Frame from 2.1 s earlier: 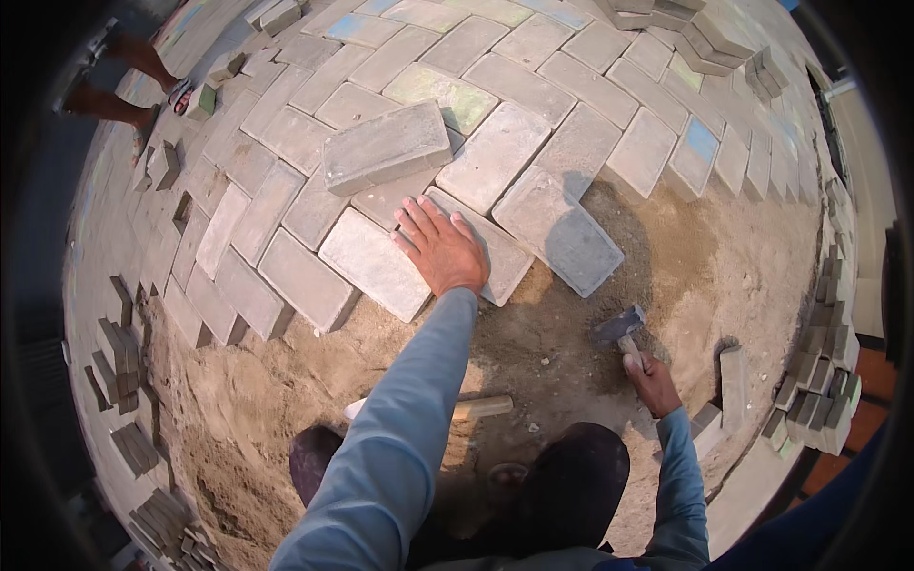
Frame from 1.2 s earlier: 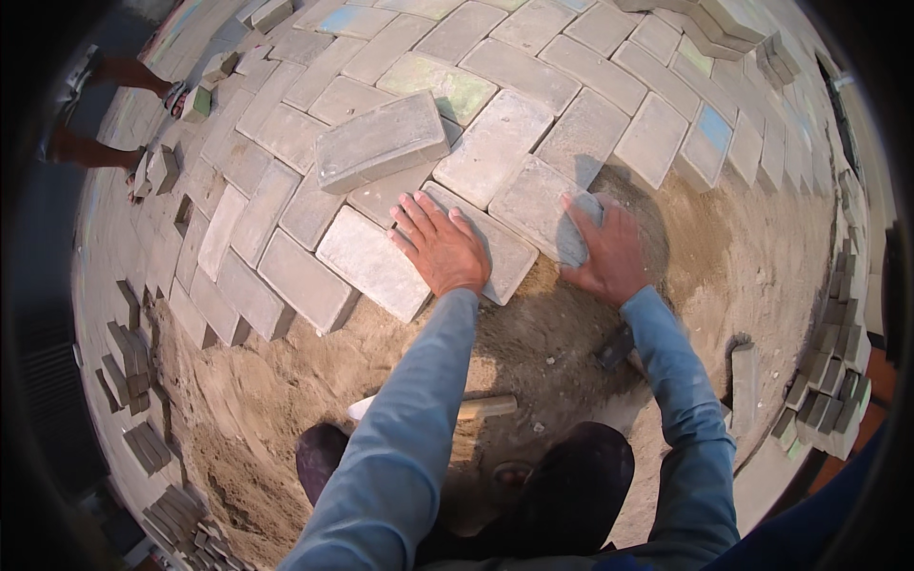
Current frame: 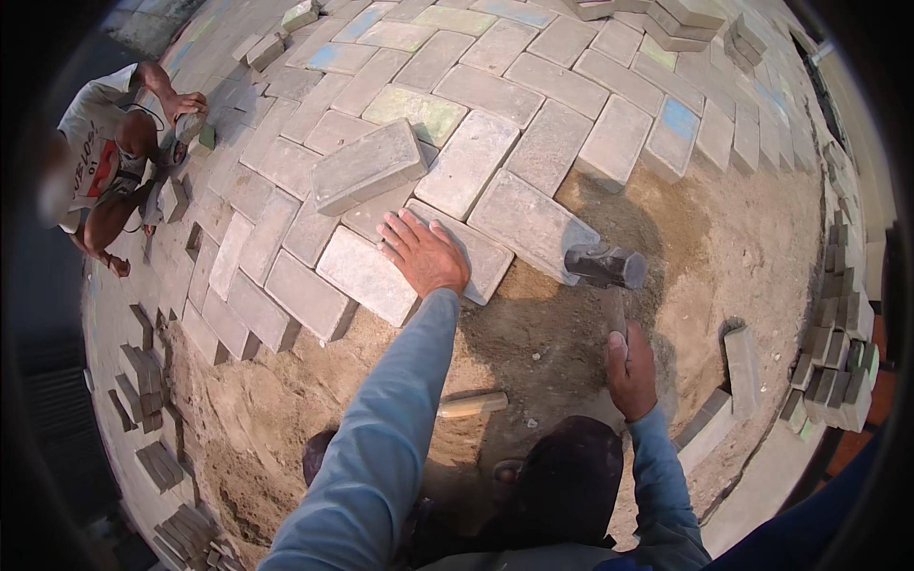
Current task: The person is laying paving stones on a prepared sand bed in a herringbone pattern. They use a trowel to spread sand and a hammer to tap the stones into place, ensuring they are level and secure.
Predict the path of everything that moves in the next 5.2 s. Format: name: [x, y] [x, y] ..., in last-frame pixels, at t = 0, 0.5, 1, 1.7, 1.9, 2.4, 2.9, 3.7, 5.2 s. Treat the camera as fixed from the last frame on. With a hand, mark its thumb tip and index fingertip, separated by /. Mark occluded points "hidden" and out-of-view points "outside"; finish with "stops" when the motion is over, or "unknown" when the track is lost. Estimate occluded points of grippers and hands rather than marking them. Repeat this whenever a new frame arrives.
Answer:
hammer with wooden handle: [611, 285] [528, 202] [650, 324] [510, 204] [555, 272] [587, 416] [587, 416] [587, 416] [582, 422]
gray paving stone: [741, 368] [741, 368] [741, 368] [741, 368] [741, 368] [748, 364] [740, 359] [619, 200] [618, 212]
left hand: [434, 224]/[400, 211] [442, 225]/[407, 211] [444, 223]/[410, 210] [438, 221]/[407, 206] [432, 210]/[401, 196] [415, 215]/[387, 202] [436, 222]/[405, 209] unknown
right hand: [609, 335]/[612, 333] [534, 246]/[554, 252] [641, 342]/[622, 356] [534, 246]/[552, 240] [574, 317]/[570, 317] [723, 388]/[763, 375] [726, 374]/[763, 337] [597, 238]/[619, 167] [571, 456]/[573, 438]

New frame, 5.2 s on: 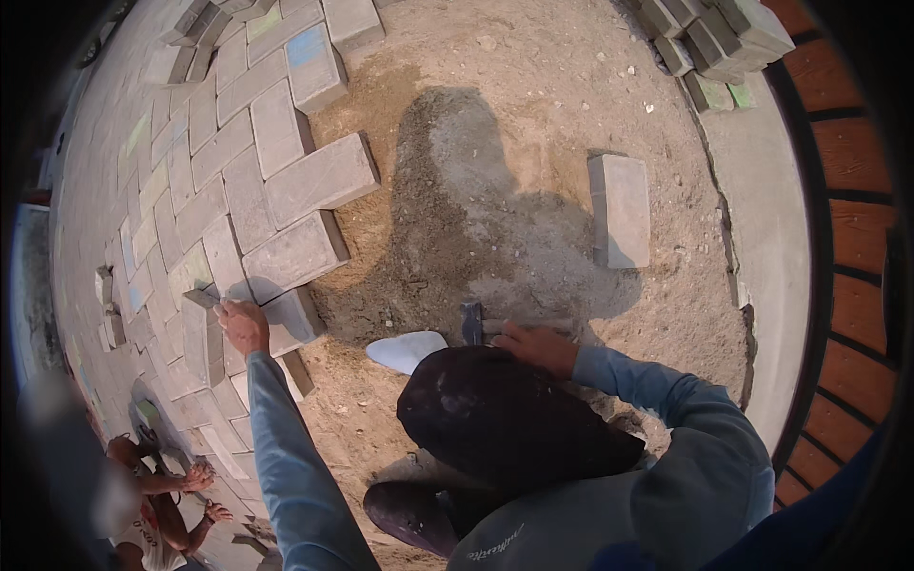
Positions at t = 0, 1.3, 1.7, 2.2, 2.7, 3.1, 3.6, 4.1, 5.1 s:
hammer with wooden handle: [488, 327] [461, 173] [486, 131] [554, 104] stops
pointed steel trowel: [408, 351] [408, 351] [408, 351] [408, 351] [408, 351] [441, 279] [454, 144] [447, 90] [396, 115]
right hand: [510, 359]/[496, 345] [454, 188]/[455, 205] [492, 143]/[492, 162] [352, 142]/[361, 121] [434, 337]/[415, 314] [487, 293]/[488, 282] [506, 158]/[499, 138] [497, 98]/[502, 89] [448, 113]/[453, 103]

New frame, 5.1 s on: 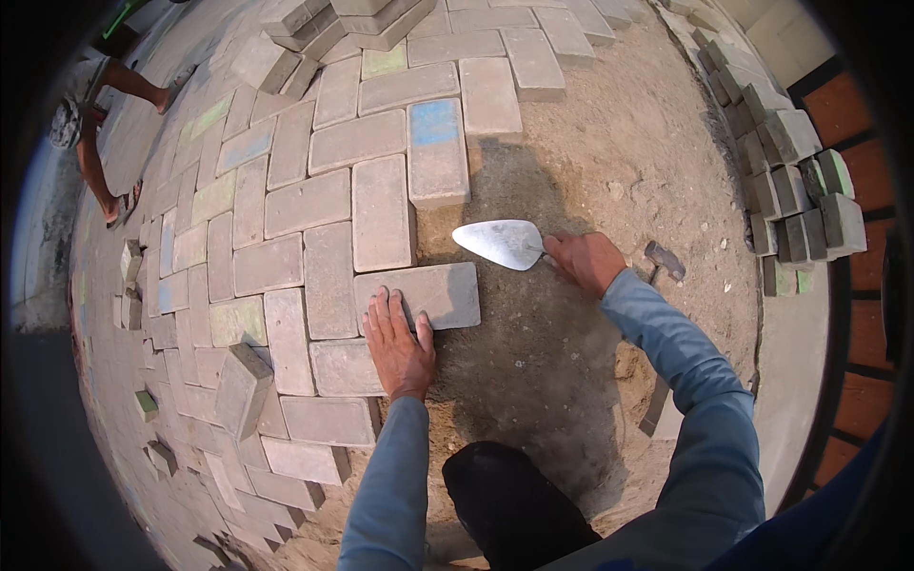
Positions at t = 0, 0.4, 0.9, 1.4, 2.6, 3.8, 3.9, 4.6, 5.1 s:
pointed steel trowel: [511, 246] [562, 287] [559, 366] [601, 412] [711, 400] stops
gray paving stone: [661, 411] [661, 411] [661, 411] [661, 411] [680, 380] [466, 231] [468, 227] stops
left hand: [422, 317]/[396, 291] [428, 304]/[398, 279] [433, 307]/[395, 280] [428, 343]/[391, 303] [405, 337]/[380, 316] [415, 311]/[362, 307] [416, 311]/[364, 306] [531, 241]/[511, 191] [534, 230]/[504, 187]
right hand: [558, 255]/[564, 243] [587, 308]/[592, 294] [575, 389]/[585, 379] [615, 435]/[637, 423] [664, 387]/[686, 374] [451, 283]/[435, 263] [480, 265]/[466, 249] [658, 357]/[665, 349] [640, 321]/[651, 320]

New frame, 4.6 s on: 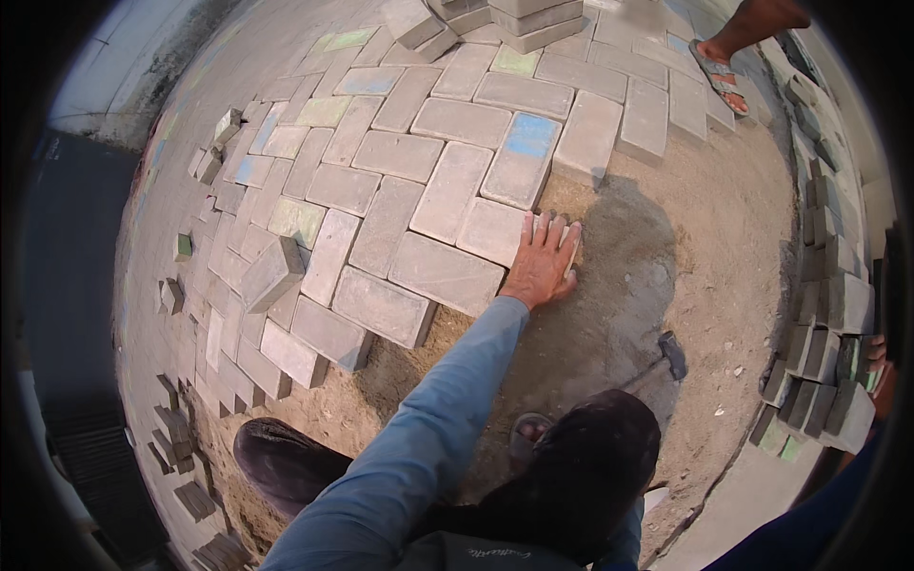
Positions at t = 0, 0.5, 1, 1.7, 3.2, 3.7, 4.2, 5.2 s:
hammer with wooden handle: [663, 360] [669, 365] [668, 360] [602, 286] [673, 455] [676, 444] stops
gray paving stone: outside outside outside outside outside outside outside [517, 29]
left hand: [572, 275]/[575, 225] [578, 267]/[571, 218] [496, 244]/[471, 210] [497, 243]/[474, 208] [465, 221]/[447, 197] [464, 200]/[422, 202] unknown
right hand: [630, 436]/[641, 433] [633, 396]/[644, 401] [648, 366]/[647, 366] [591, 298]/[595, 301] [647, 483]/[659, 481] [687, 265]/[701, 230] [583, 5]/outside [574, 84]/[561, 29]

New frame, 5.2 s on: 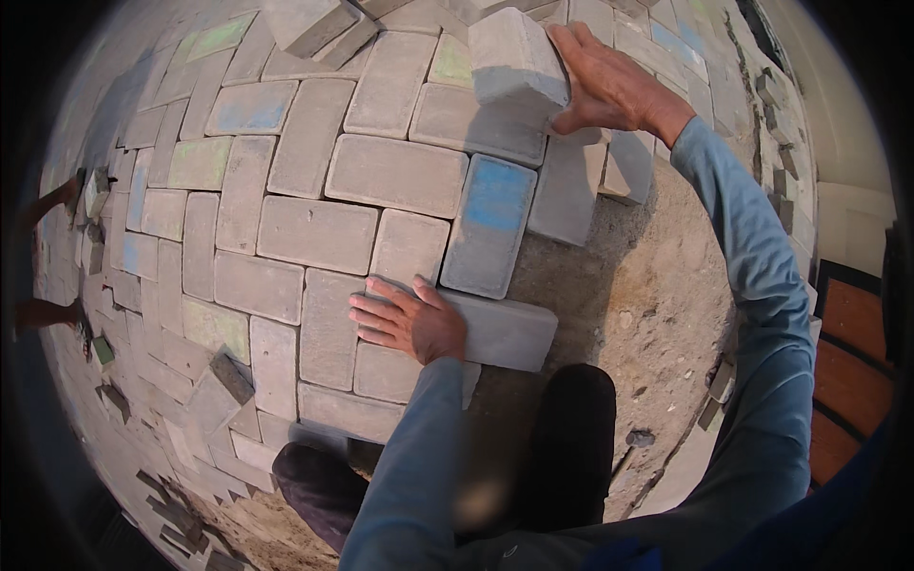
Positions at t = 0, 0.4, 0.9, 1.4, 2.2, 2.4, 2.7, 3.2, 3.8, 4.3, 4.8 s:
gray paving stone: [516, 66] [568, 275] [568, 278] [565, 282] stops
right hand: [565, 129]/[551, 34] [596, 321]/[601, 238] [603, 262]/[610, 235] [602, 262]/[604, 259] [598, 258]/[602, 254] [601, 185]/[605, 178] [562, 124]/[574, 122] [563, 120]/[573, 117] [461, 103]/[474, 98] [498, 109]/[514, 106] [508, 92]/[518, 89]

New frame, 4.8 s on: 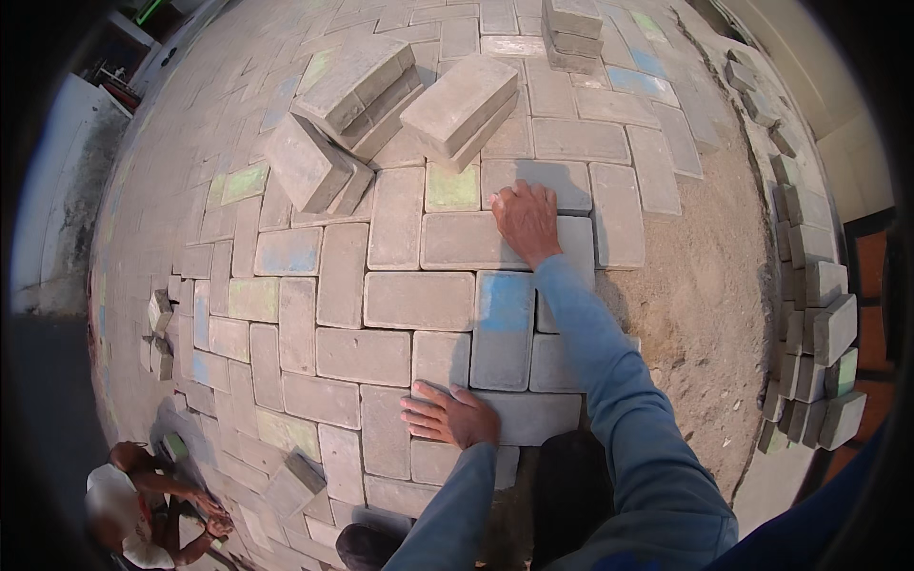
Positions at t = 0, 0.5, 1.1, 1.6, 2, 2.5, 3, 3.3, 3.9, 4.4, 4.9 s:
gray paving stone: [458, 101] [458, 101] [467, 93] [442, 106] [587, 219] [649, 297] [640, 304] [637, 303] [634, 302] [642, 303] [642, 303]
right hand: [500, 200]/[508, 193] [529, 163]/[541, 162] [437, 72]/[498, 58] [460, 131]/[464, 84] [620, 269]/[614, 180] [664, 325]/[649, 266] [655, 334]/[644, 273] [649, 321]/[637, 271] [640, 303]/[633, 270] [670, 470]/[692, 446] [669, 503]/[690, 484]

